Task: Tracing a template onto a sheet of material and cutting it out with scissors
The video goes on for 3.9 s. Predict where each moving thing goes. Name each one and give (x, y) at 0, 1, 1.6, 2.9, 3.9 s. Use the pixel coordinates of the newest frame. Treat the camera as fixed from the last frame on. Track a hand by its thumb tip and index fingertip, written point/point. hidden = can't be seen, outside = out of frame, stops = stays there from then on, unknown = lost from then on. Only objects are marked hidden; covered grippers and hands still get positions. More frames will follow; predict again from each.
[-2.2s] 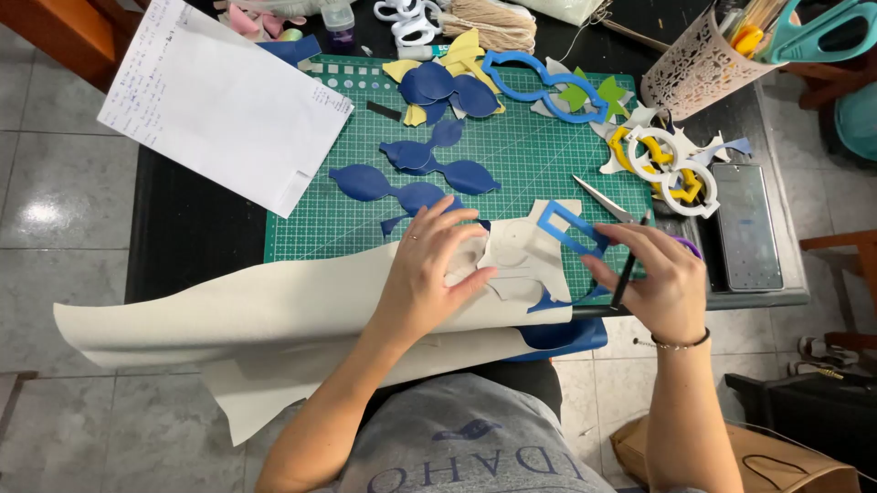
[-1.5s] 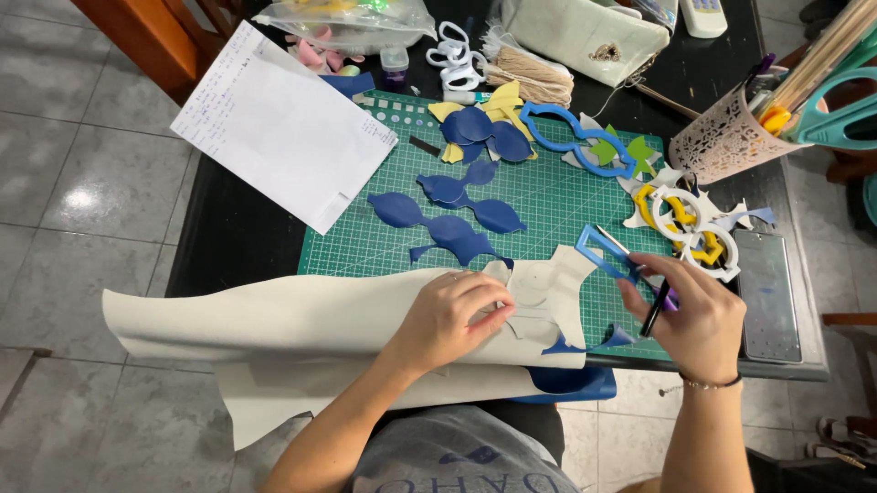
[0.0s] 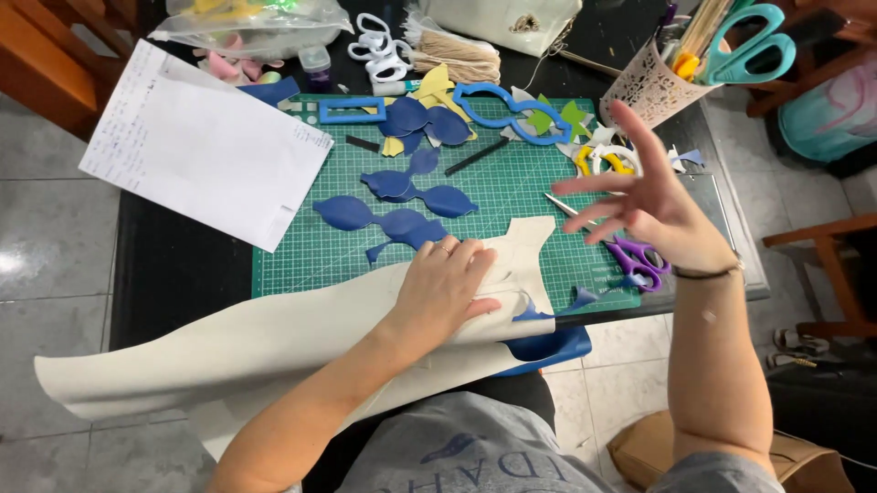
purple-handled scissors: (612, 244) (661, 275) (606, 215) (543, 294) (546, 290)
blue sheet with white backing: (302, 336) (581, 328) stops
small white-backed piece of material: hidden (524, 243) (517, 215) (525, 228) (527, 233)
left hand: (495, 307)/(483, 262) (537, 227)/(524, 249) (536, 225)/(526, 221) (541, 234)/(536, 253) (545, 241)/(539, 256)
right hand: (630, 224)/(619, 113) (635, 269)/(648, 257) (550, 236)/(570, 229) (525, 329)/(518, 334) (523, 318)/(522, 332)

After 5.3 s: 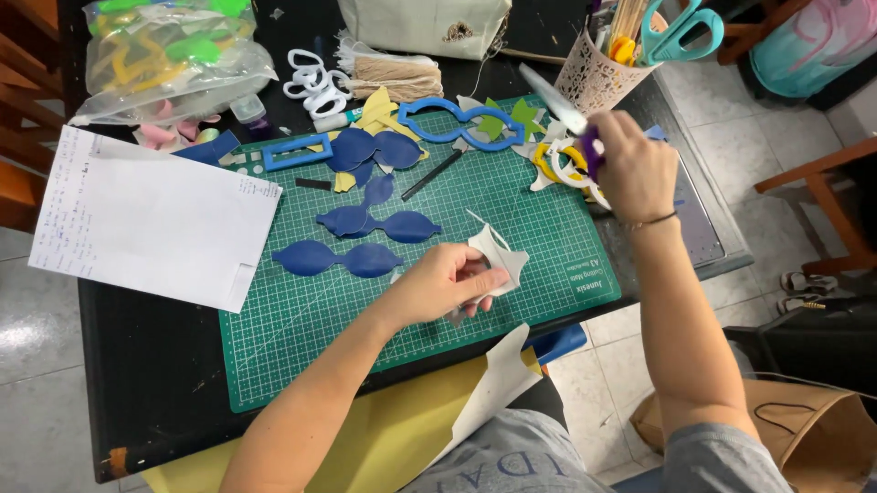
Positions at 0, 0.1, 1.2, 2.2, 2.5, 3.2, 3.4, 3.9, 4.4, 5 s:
purple-handled scissors: (578, 129) (600, 135) (523, 329) stops
small white-backed piece of material: (499, 260) (494, 257) (492, 244) (496, 257) (496, 257) (498, 265) (498, 266) (497, 266) (501, 279) (500, 282)
left hand: (508, 278)/(498, 296) (497, 274)/(491, 281) (497, 268)/(501, 271) (502, 280)/(507, 287) (502, 281)/(506, 286) (497, 269)/(499, 275) (499, 273)/(499, 279) (498, 273)/(499, 279) (500, 273)/(500, 272) (496, 267)/(499, 265)
right hand: (587, 139)/(590, 129) (579, 162)/(595, 151) (520, 379)/(520, 375) (509, 368)/(518, 372) (509, 370)/(519, 374) (510, 371)/(521, 376) (509, 368)/(520, 370) stops

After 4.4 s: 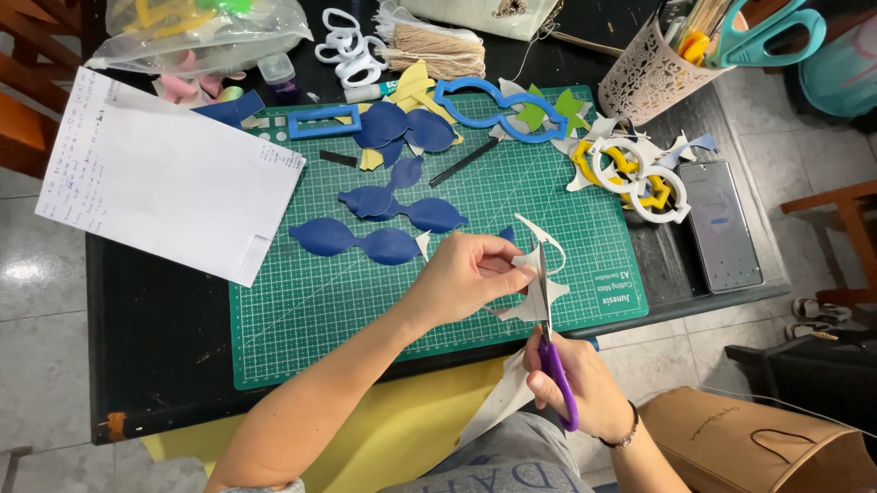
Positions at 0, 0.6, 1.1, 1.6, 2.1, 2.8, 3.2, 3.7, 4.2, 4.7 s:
purple-handled scissors: (547, 331) (546, 332) (546, 324) (546, 311) (572, 247) (684, 149) (582, 226) (658, 242) (639, 274) (538, 318)
small white-backed piece of material: (532, 283) (531, 287) (532, 298) (531, 294) (507, 274) (530, 292) (527, 301) (533, 278) (512, 254) (500, 246)
left hand: (532, 278)/(532, 275) (529, 270)/(531, 268) (534, 278)/(532, 281) (536, 278)/(535, 280) (516, 247)/(521, 244) (529, 264)/(535, 276) (533, 280)/(530, 282) (570, 349)/(550, 314) (547, 270)/(544, 261) (532, 260)/(535, 261)
right hand: (530, 375)/(537, 378) (525, 375)/(536, 378) (524, 365)/(536, 371) (523, 349)/(539, 360) (522, 267)/(558, 244) (630, 162)/(666, 152) (536, 275)/(562, 268) (581, 266)/(615, 277) (575, 286)/(597, 294) (513, 366)/(511, 355)

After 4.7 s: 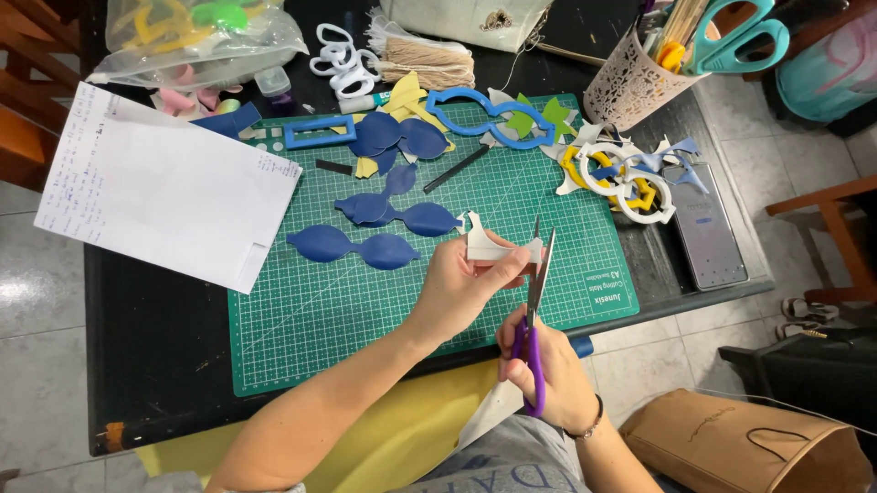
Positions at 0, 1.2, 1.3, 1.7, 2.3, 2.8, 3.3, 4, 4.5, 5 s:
purple-handled scissors: (532, 315) (538, 327) (539, 330) (555, 336) stops
small white-backed piece of material: (493, 246) (518, 237) (517, 236) (524, 254) (526, 257) (527, 261) (529, 262) stops
left hand: (524, 259)/(527, 261) (526, 259)/(530, 256) (524, 255)/(529, 254) (528, 275)/(528, 281) (529, 283)/(529, 284) (530, 289)/(532, 290) (530, 291)/(535, 291) (532, 286)/(533, 287) (530, 285)/(532, 287) (525, 275)/(531, 269)
right hand: (509, 362)/(506, 353) (516, 363)/(519, 369) (521, 369)/(523, 375) (550, 382)/(556, 389) (547, 382)/(551, 390) (548, 385)/(551, 390) (545, 386)/(552, 395) (539, 383)/(545, 388) stops

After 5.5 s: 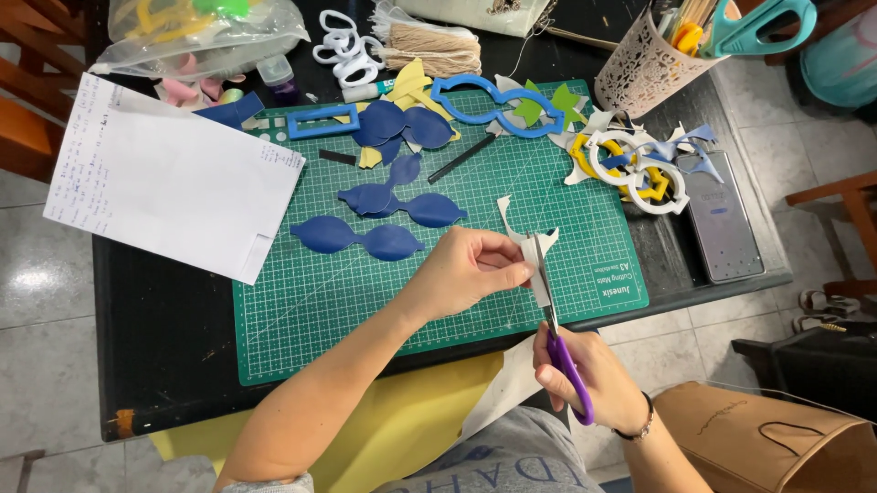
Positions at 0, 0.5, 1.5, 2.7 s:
purple-handled scissors: (552, 329) (552, 330) (547, 313) (707, 122)
small white-backed piece of material: (536, 270) (532, 274) (536, 282) (423, 154)
left hand: (530, 273)/(531, 275) (525, 266)/(529, 260) (532, 275)/(533, 275) (400, 149)/(408, 151)
right hand: (534, 370)/(547, 378) (534, 374)/(546, 382) (525, 354)/(544, 360) (669, 142)/(718, 122)

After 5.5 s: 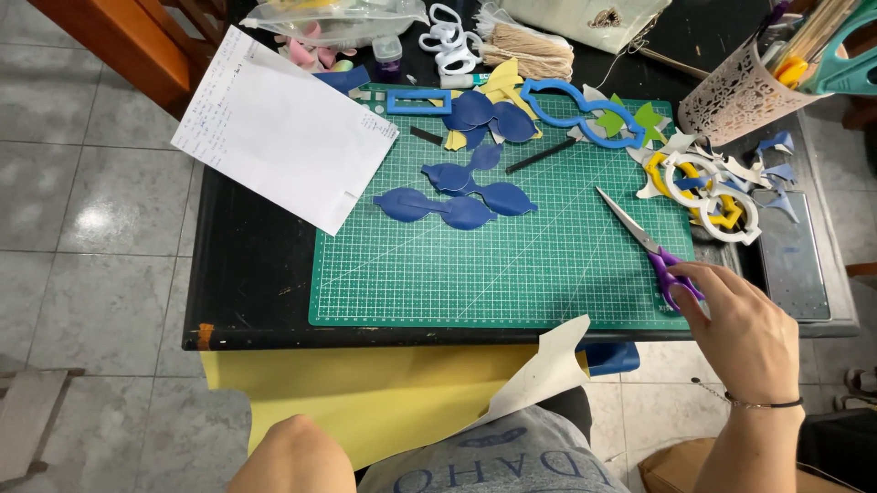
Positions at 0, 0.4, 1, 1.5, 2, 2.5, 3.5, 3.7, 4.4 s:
yellow sheet with white backing: (397, 394) (397, 394) (401, 395) (385, 396) (390, 309) (366, 302) (359, 309) (359, 308) (359, 298)
right hand: (674, 287)/(675, 271) (658, 423)/(652, 270) (543, 347)/(540, 329) (550, 350)/(547, 341) (628, 222)/(614, 221) (621, 234)/(611, 227) (606, 250)/(600, 243) (601, 255)/(596, 248) (594, 251)/(600, 242)

